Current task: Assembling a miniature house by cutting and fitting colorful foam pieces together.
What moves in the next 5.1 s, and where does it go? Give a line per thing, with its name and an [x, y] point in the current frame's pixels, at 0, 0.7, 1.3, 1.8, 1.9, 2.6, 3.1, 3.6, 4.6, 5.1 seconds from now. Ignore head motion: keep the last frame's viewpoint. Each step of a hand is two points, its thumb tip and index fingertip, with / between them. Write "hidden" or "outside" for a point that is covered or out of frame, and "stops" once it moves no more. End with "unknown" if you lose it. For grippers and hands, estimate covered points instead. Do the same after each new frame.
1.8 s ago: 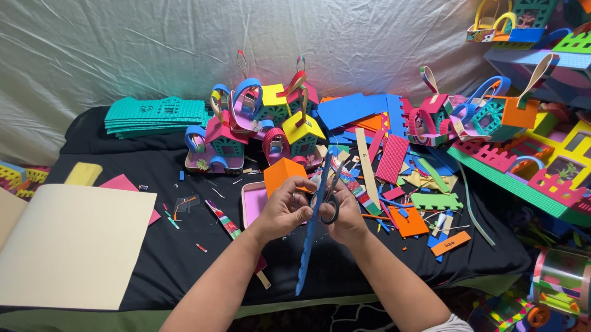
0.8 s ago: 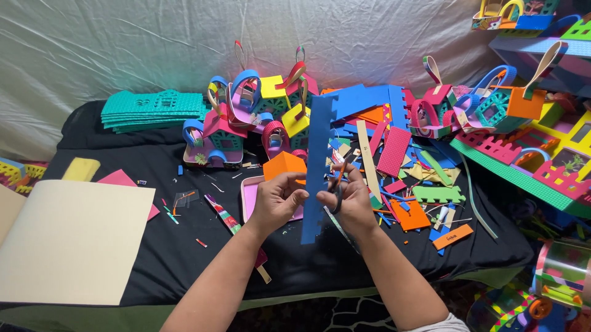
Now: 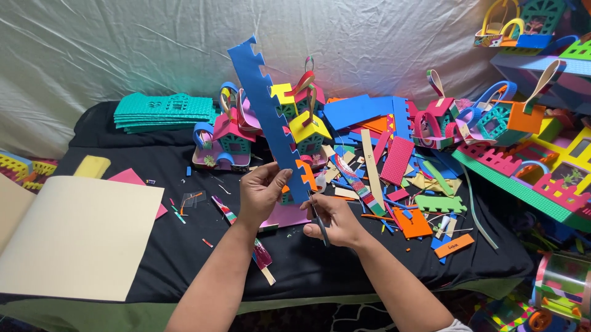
blue foam strip with notched edge: [273, 124] [292, 122] [285, 118] [285, 113] [287, 114] [290, 115] [291, 115] [293, 114] [292, 119] [292, 121]
left hand: [291, 171]/[289, 165] [307, 186]/[306, 174] [307, 183]/[304, 170] [309, 188]/[307, 165] [307, 188]/[306, 164] [306, 186]/[302, 163] [307, 186]/[303, 162] [310, 191]/[305, 163] stops

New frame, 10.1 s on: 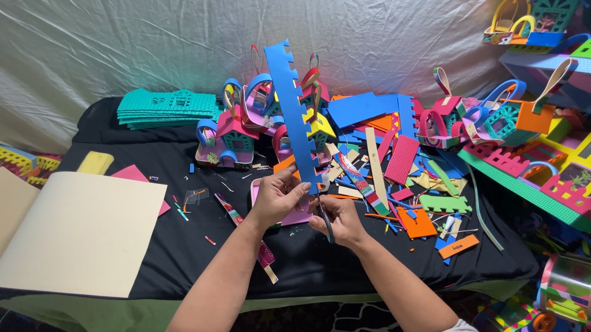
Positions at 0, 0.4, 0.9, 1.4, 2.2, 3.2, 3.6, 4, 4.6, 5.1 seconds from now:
blue foam strip with notched edge: [293, 120] [299, 124] [298, 117] [299, 119] [301, 120] [297, 120] [295, 119] [295, 118] [293, 118] [293, 132]
left hand: [310, 186]/[308, 161] [316, 186]/[317, 168] [316, 191]/[317, 175] [314, 189]/[316, 177] [315, 189]/[317, 179] [313, 186]/[316, 183] [314, 184]/[314, 188] [313, 185]/[316, 178] [312, 184]/[314, 180] [307, 181]/[303, 189]

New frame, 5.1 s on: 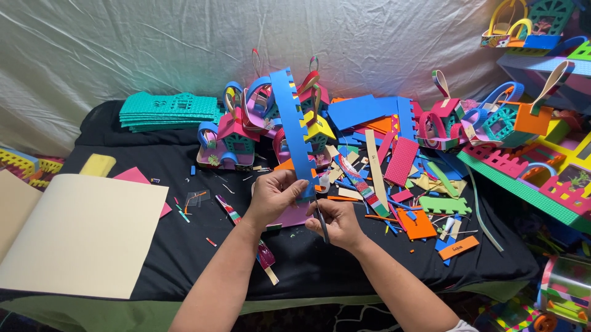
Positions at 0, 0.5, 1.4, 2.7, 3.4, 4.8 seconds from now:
blue foam strip with notched edge: [294, 135] [290, 129] [290, 127] [289, 134] [294, 141] [293, 147]
left hand: [307, 183]/[303, 191] [309, 186]/[308, 190] [313, 189]/[311, 192] [311, 187]/[311, 191] [315, 192]/[307, 204] [314, 190]/[303, 206]

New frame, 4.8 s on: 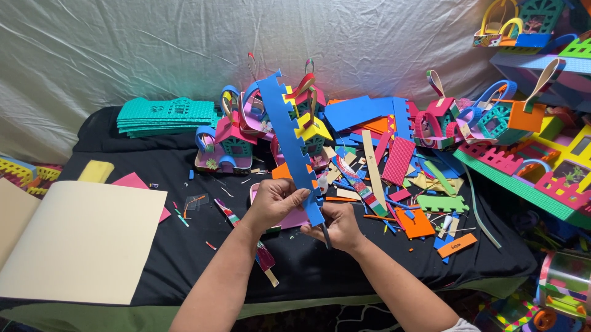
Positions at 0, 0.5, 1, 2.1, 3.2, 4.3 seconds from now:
blue foam strip with notched edge: [290, 149] [293, 153] [294, 155] [291, 159] [293, 165] [295, 169]
black-handled scissors: [325, 231] [326, 233] [326, 233] [326, 237] [327, 242] [329, 244]

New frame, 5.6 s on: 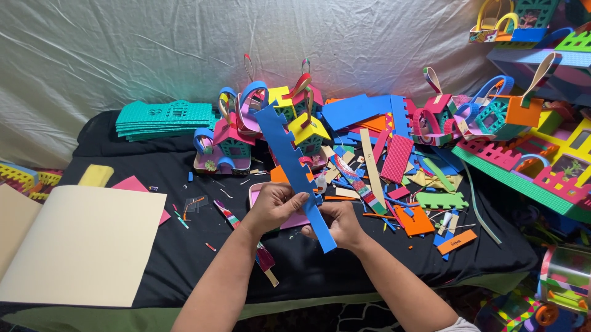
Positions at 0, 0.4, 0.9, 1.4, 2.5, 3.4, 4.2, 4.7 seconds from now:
blue foam strip with notched edge: [295, 179] [296, 179] [299, 183] [299, 184] [304, 193] [304, 195] [311, 204] [308, 204]
black-handled scissors: [319, 208] [319, 208] [319, 208] [319, 208] [322, 214] [321, 212] [330, 234] [323, 214]
left hand: [313, 194]/[302, 214] [314, 194]/[307, 214] [314, 197]/[310, 213] [310, 194]/[299, 215] [319, 200]/[312, 219] [314, 195]/[306, 216] [319, 202]/[314, 217] [314, 195]/[303, 215]

